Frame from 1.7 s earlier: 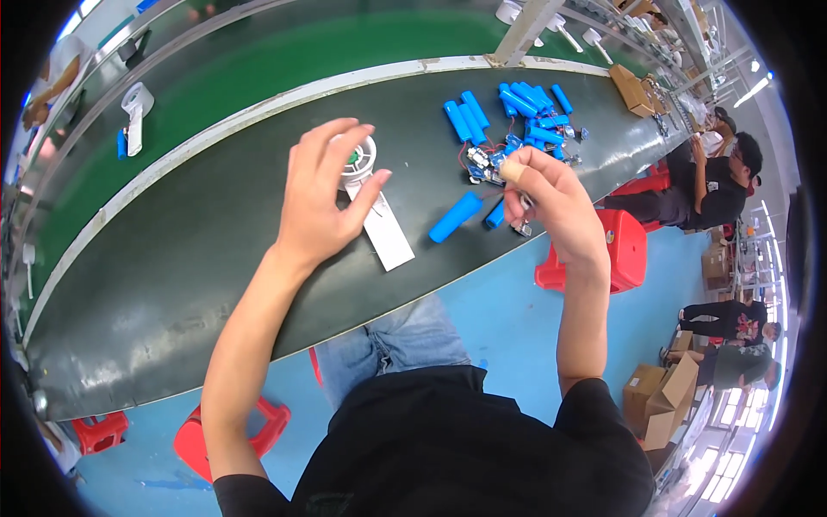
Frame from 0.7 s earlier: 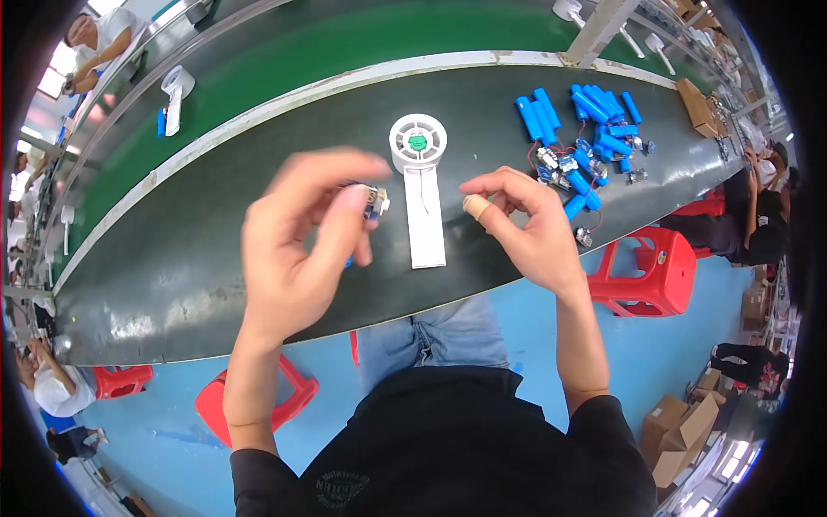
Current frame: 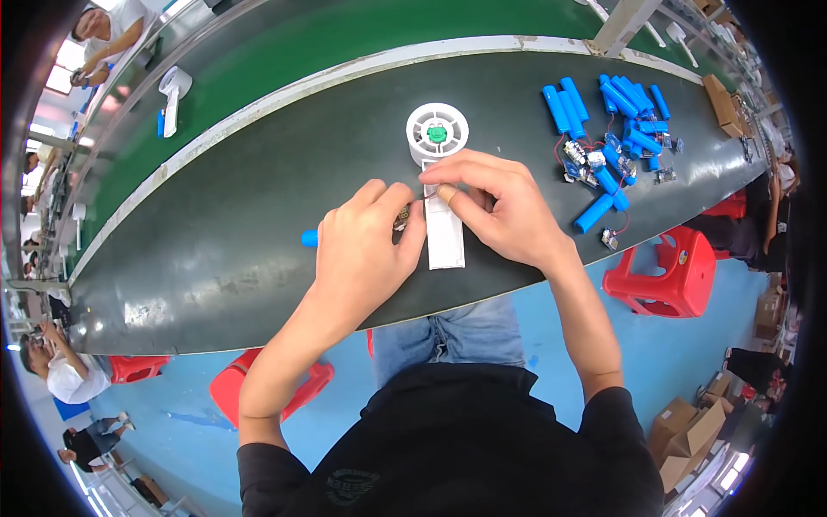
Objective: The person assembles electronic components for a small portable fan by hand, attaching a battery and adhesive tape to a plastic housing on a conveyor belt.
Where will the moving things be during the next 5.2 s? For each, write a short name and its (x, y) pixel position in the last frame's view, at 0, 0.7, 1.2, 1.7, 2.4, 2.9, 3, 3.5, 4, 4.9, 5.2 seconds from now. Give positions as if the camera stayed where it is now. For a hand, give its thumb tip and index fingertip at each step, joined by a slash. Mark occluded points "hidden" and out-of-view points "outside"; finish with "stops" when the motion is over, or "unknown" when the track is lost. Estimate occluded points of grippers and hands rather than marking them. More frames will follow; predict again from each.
white handheld fan housing: (441, 184) (443, 181) (442, 181) (446, 180) (460, 178) (462, 180) (463, 180) (459, 180) (459, 184) (448, 185) (448, 185)
blue battery with wired circuit board: (339, 233) (389, 195) (379, 198) (399, 191) (425, 187) (427, 192) (386, 211) (380, 209) (378, 213) (391, 198) (394, 214)
left hand: (413, 209)/(404, 206) (407, 186)/(408, 177) (401, 189)/(409, 153) (408, 203)/(420, 160) (418, 196)/(432, 167) (419, 204)/(435, 176) (418, 205)/(434, 178) (411, 204)/(431, 180) (403, 212)/(426, 189) (401, 187)/(407, 178) (401, 179)/(402, 180)
right hand: (450, 192)/(428, 178) (442, 185)/(433, 169) (441, 178)/(435, 167) (442, 180)/(436, 166) (450, 179)/(452, 171) (455, 185)/(455, 176) (454, 185)/(454, 176) (444, 186)/(444, 178) (443, 188)/(442, 180) (431, 187)/(431, 177) (432, 189)/(429, 179)

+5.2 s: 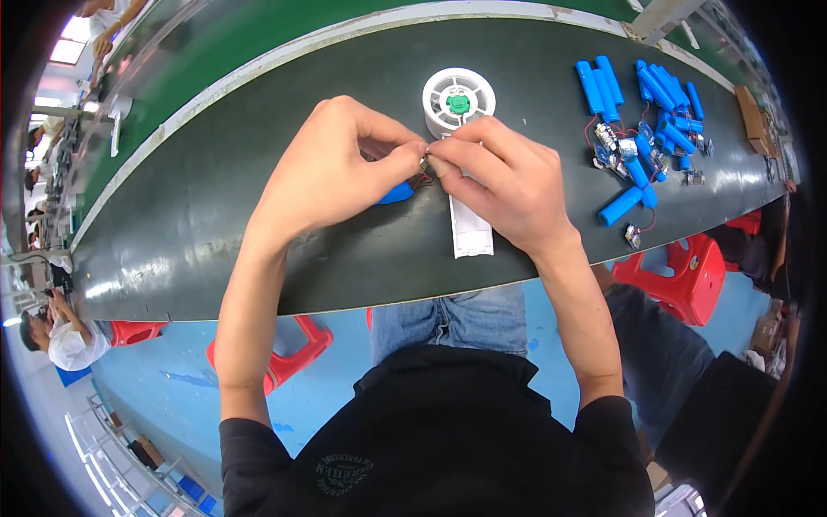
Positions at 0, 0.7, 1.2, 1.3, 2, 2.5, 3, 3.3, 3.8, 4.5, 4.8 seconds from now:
white handheld fan housing: (465, 159) (464, 156) (453, 153) (453, 154) (456, 158) (453, 159) (454, 158) (451, 162) (454, 161) (241, 4) (224, 11)
blue battery with wired circuit board: (399, 190) (421, 149) (388, 175) (388, 176) (401, 188) (400, 191) (386, 175) (385, 178) (386, 181) (201, 36) (193, 60)
left hand: (410, 150)/(412, 150) (418, 156)/(430, 141) (425, 165)/(435, 130) (424, 164)/(435, 129) (419, 149)/(427, 146) (419, 152)/(427, 145) (429, 165)/(432, 144) (426, 166)/(431, 136) (425, 186)/(433, 129) (212, 38)/(204, 35) (239, 1)/outside
right hand: (446, 163)/(444, 152) (453, 157)/(451, 142) (454, 152)/(454, 138) (452, 154)/(453, 139) (448, 164)/(443, 147) (444, 165)/(439, 148) (455, 160)/(448, 144) (456, 160)/(451, 144) (485, 206)/(491, 172) (248, 24)/(258, 27) (271, 16)/(297, 5)

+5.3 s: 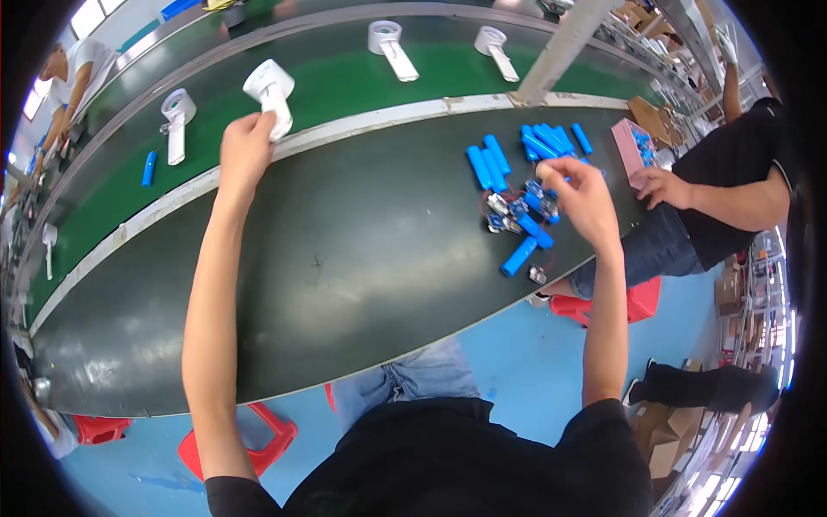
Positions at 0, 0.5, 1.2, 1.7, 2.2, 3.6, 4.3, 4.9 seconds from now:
white handheld fan housing: (273, 100) (361, 236) (384, 214) (384, 214) (384, 214) (380, 202) (387, 202) (389, 201)
blue battery with wired circuit board: (535, 231) (535, 231) (592, 242) (466, 253) (350, 278) (346, 265) (359, 257) (364, 247)
left hand: (272, 113)/(278, 135) (361, 263)/(347, 288) (366, 257)/(351, 273) (461, 272)/(463, 226) (339, 241)/(348, 210) (361, 205)/(360, 204) (358, 222)/(364, 188) (364, 229)/(366, 191)
right hand: (539, 170)/(538, 168) (559, 217)/(568, 232) (618, 201)/(601, 221) (458, 254)/(461, 249) (408, 238)/(399, 222) (374, 215)/(369, 197) (383, 206)/(381, 198) (386, 205)/(382, 198)

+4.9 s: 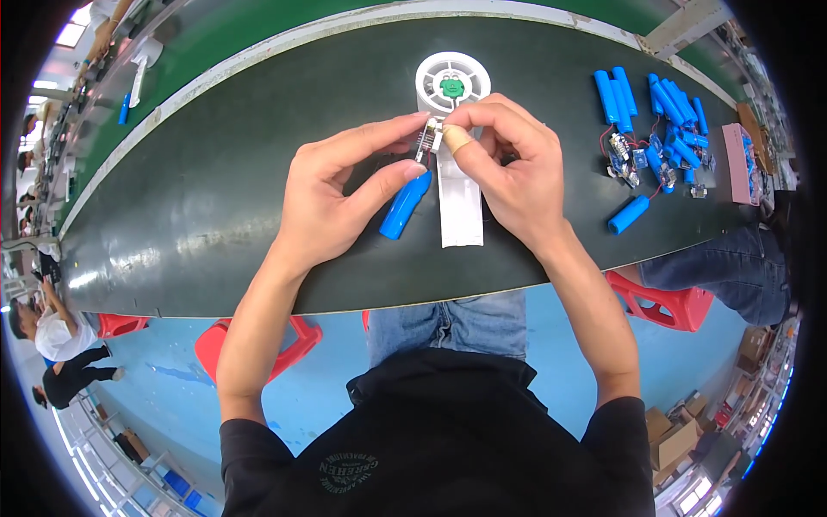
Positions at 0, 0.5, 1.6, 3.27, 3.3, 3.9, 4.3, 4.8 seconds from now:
white handheld fan housing: (456, 146) (460, 144) (445, 139) outside stops
blue battery with wired circuit board: (407, 202) (417, 200) (414, 193) (257, 3) stops
white handheld fan housing: outside outside outside outside outside (397, 76) (476, 147) (479, 138)
blue battery with wired circuit board: (629, 213) (629, 213) (629, 213) (629, 213) (629, 213) (629, 213) (629, 213) (641, 199)
left hand: (413, 172)/(423, 115) (408, 171)/(427, 131) (413, 170)/(445, 135) outside outside (415, 42)/outside (508, 122)/(501, 73) (553, 143)/(555, 113)
right hand: (451, 139)/(448, 128) (450, 144)/(452, 132) (458, 140)/(460, 134) outside outside (660, 134)/(661, 137) (650, 173)/(666, 172) (673, 182)/(686, 162)

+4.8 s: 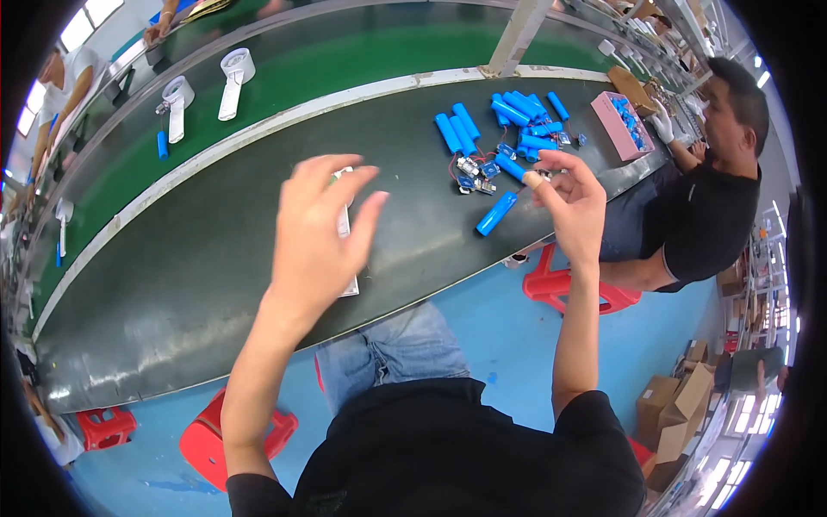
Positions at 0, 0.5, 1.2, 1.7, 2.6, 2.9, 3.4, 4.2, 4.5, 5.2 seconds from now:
blue battery with wired circuit board: (498, 212) (408, 255) (267, 274) (297, 228) (290, 249) (291, 248) (292, 253) (290, 257) (290, 262) (291, 254)
left hand: (378, 202)/(370, 176) (437, 245)/(428, 176) (326, 257)/(328, 247) (316, 215)/(319, 208) (315, 244)/(318, 205) (313, 245)/(319, 213) (316, 243)/(326, 211) (315, 250)/(329, 223) (313, 258)/(331, 230) (315, 257)/(326, 225)
right hand: (529, 180)/(537, 154) (499, 180)/(502, 150) (352, 224)/(346, 213) (338, 216)/(332, 204) (341, 222)/(334, 211) (339, 221)/(333, 209) (345, 220)/(346, 213) (346, 225)/(344, 217) (346, 232)/(343, 225) (372, 225)/(369, 207)

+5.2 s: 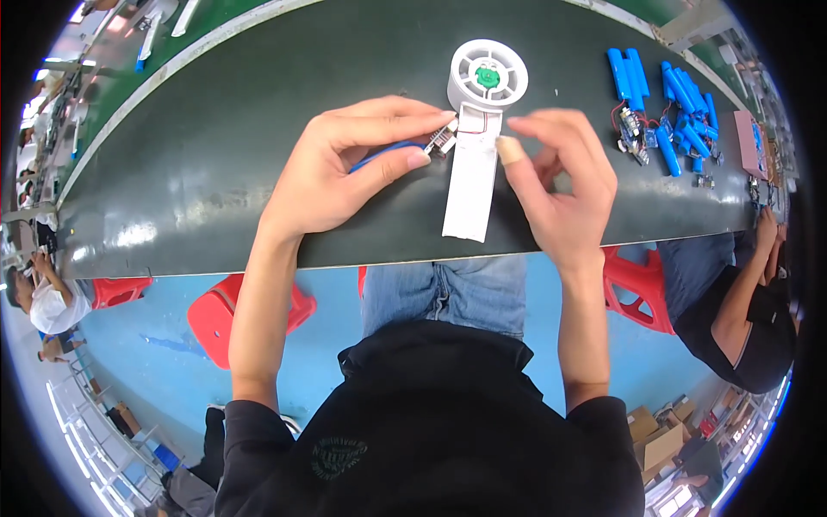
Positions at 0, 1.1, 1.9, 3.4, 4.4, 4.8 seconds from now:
white handheld fan housing: (477, 137) outside outside stops
blue battery with wired circuit board: (392, 153) outside stops
white handheld fan housing: (186, 16) (180, 14) (440, 69) (513, 85) (504, 82) (514, 84)
blue battery with wired circuit board: hidden hidden (659, 133) (404, 125) (458, 64) (466, 72)
left hand: (416, 161)/(447, 122) outside (419, 132)/(415, 61) (458, 102)/(480, 88) (476, 79)/(477, 71) (477, 85)/(481, 50)
right hand: (508, 145)/(515, 120) outside (656, 131)/(658, 116) (544, 126)/(544, 107) (501, 85)/(499, 68) (506, 87)/(508, 76)

